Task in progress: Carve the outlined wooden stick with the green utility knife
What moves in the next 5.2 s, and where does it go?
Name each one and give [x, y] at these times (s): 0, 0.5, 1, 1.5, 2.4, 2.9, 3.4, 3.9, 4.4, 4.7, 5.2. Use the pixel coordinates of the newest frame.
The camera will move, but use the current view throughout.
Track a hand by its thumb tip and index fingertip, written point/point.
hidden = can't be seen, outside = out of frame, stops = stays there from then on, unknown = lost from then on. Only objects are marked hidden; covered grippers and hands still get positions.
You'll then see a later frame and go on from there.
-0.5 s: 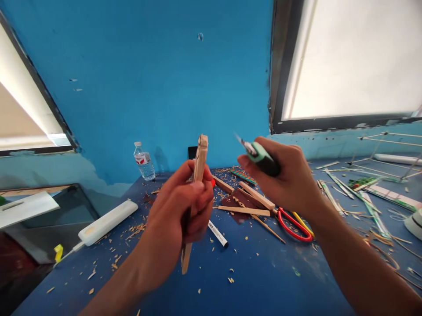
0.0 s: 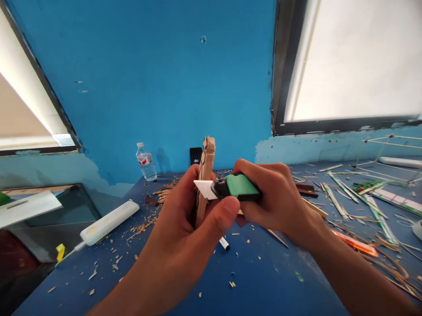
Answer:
wooden stick with black outline: [203, 195] [203, 197] [202, 189] [207, 191] [210, 178] [209, 193] [208, 190] [204, 189] [206, 191] [205, 187] [205, 185]
green and black utility knife: [239, 186] [237, 188] [227, 177] [231, 173] [264, 162] [246, 183] [238, 187] [230, 182] [228, 176] stops
left hand: [234, 198]/[225, 197] [232, 188]/[222, 192] [224, 168]/[214, 193] [226, 169]/[217, 190] [230, 179]/[227, 187] [254, 204]/[233, 194] [239, 190]/[222, 201] [229, 175]/[215, 197] [225, 172]/[215, 190] [224, 171]/[215, 187] [223, 171]/[215, 184]
right hand: [242, 197]/[244, 194] [240, 199]/[242, 195] [225, 183]/[237, 182] [235, 179]/[235, 178] [232, 181]/[234, 182] [238, 193]/[247, 188] [239, 199]/[243, 194] [228, 190]/[237, 188] [231, 182]/[232, 180] [231, 182]/[230, 178] [230, 179]/[229, 176]

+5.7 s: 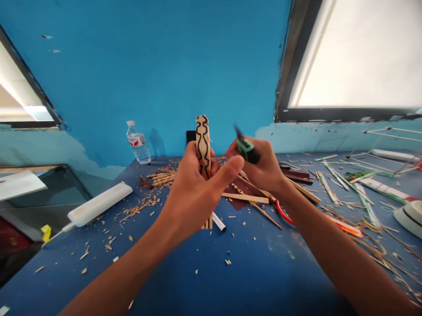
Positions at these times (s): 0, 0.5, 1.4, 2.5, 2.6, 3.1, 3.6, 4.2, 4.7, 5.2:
wooden stick with black outline: [205, 167] [220, 168] [210, 158] [205, 171] [205, 173] [213, 168] [220, 176] [180, 164] [203, 182] [216, 145]
green and black utility knife: [247, 150] [259, 146] [240, 165] [228, 160] [226, 158] [265, 141] [267, 142] [270, 130] [254, 152] [242, 160]
left hand: [243, 155]/[215, 163] [243, 172]/[232, 175] [253, 191]/[226, 175] [228, 151]/[217, 171] [224, 151]/[217, 169] [254, 162]/[226, 168] [228, 159]/[231, 165] [183, 141]/[183, 135] [218, 168]/[218, 161] [220, 157]/[227, 152]
right hand: [225, 153]/[235, 161] [227, 158]/[237, 164] [239, 178]/[248, 172] [228, 162]/[234, 165] [228, 162]/[233, 162] [235, 144]/[234, 155] [232, 153]/[241, 160] [245, 143]/[247, 145] [233, 160]/[258, 164] [230, 170]/[244, 165]

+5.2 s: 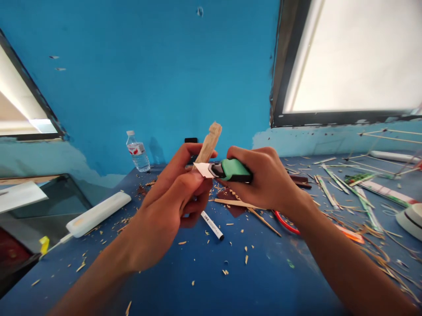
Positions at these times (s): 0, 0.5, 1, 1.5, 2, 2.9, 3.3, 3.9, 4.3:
wooden stick with black outline: [204, 158] [196, 167] [196, 157] [199, 158] [206, 161] [193, 174] [204, 171] [198, 174] [197, 172]
green and black utility knife: [233, 169] [232, 171] [226, 169] [216, 166] [238, 150] [253, 147] [241, 173] [232, 177] [232, 177]
left hand: [207, 170]/[215, 165] [221, 174]/[210, 185] [214, 162]/[204, 181] [208, 157]/[205, 178] [216, 165]/[213, 168] [199, 152]/[197, 155] [220, 178]/[213, 174] [249, 194]/[211, 183] [237, 178]/[208, 186]
right hand: [223, 179]/[235, 175] [233, 182]/[239, 177] [225, 176]/[234, 176] [220, 172]/[222, 168] [216, 155]/[219, 163] [234, 168]/[235, 165] [231, 184]/[242, 181] [229, 190]/[232, 186] [231, 189]/[231, 184]

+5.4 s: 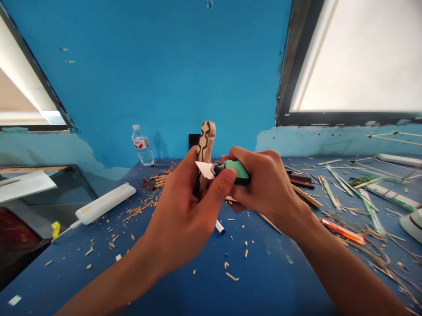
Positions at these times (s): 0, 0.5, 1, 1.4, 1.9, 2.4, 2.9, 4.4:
wooden stick with black outline: [203, 167] [205, 174] [210, 178] [211, 160] [224, 159] [165, 167] [212, 233] [203, 277]
green and black utility knife: [233, 171] [227, 166] [231, 163] [262, 151] [265, 168] [300, 136] [264, 198] [260, 233]
left hand: [245, 181]/[215, 187] [231, 158]/[215, 179] [246, 175]/[225, 173] [217, 158]/[219, 166] [229, 161]/[227, 175] [178, 136]/[177, 139] [211, 240]/[215, 235] [197, 242]/[189, 241]
right hand: [232, 183]/[237, 179] [227, 171]/[230, 168] [226, 173]/[236, 173] [229, 159]/[236, 164] [238, 165]/[239, 168] [248, 154]/[252, 164] [254, 207]/[254, 199] [255, 237]/[258, 243]

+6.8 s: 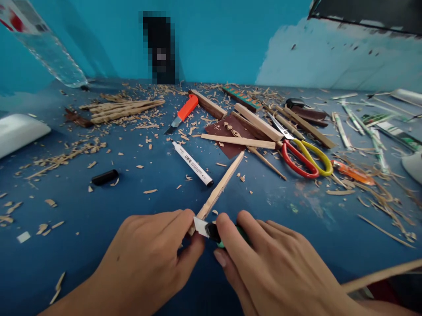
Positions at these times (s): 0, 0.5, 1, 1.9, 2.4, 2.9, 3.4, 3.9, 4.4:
wooden stick with black outline: [218, 189] [219, 191] [220, 192] [217, 191] [217, 197] stops
green and black utility knife: [221, 233] [221, 230] [221, 230] [233, 239] [232, 232] [225, 233] [219, 233] [228, 228] [231, 230]
left hand: [195, 226]/[183, 252] [198, 224]/[185, 251] [199, 227]/[185, 255] [194, 230]/[185, 252] [198, 228]/[182, 254] [198, 228]/[182, 254] [197, 229]/[183, 253] [190, 229]/[179, 255] [199, 238]/[186, 259]
right hand: [223, 246]/[218, 223] [227, 242]/[219, 225] [227, 244]/[222, 233] [224, 253]/[215, 225] [235, 242]/[220, 235] [229, 246]/[217, 239] [218, 245]/[217, 250] [226, 237]/[218, 226] [233, 245]/[223, 227]

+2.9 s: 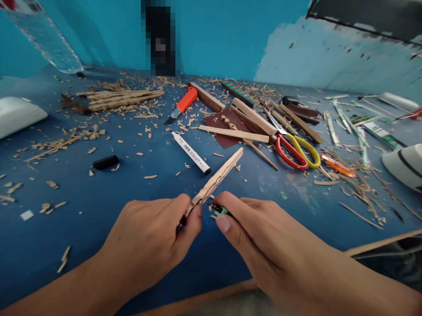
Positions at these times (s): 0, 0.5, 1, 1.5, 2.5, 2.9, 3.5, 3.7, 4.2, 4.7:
wooden stick with black outline: [213, 183] [214, 182] [213, 181] [214, 183] [192, 159] [186, 198] [144, 203] [153, 211] [181, 192] [182, 176]
green and black utility knife: [220, 210] [214, 212] [222, 210] [225, 212] hidden [238, 165] [247, 175] [237, 152] [211, 202] [207, 188]
left hand: [196, 207]/[181, 231] [195, 208]/[181, 230] [188, 208]/[177, 231] [197, 215]/[184, 234] [156, 105]/[157, 142] [181, 145]/[184, 158] [150, 135]/[163, 137] [158, 138]/[176, 146] [224, 212]/[212, 199] [209, 188]/[197, 198]
right hand: [224, 218]/[213, 217] [213, 221]/[212, 227] [220, 218]/[213, 208] [227, 225]/[218, 209] unknown

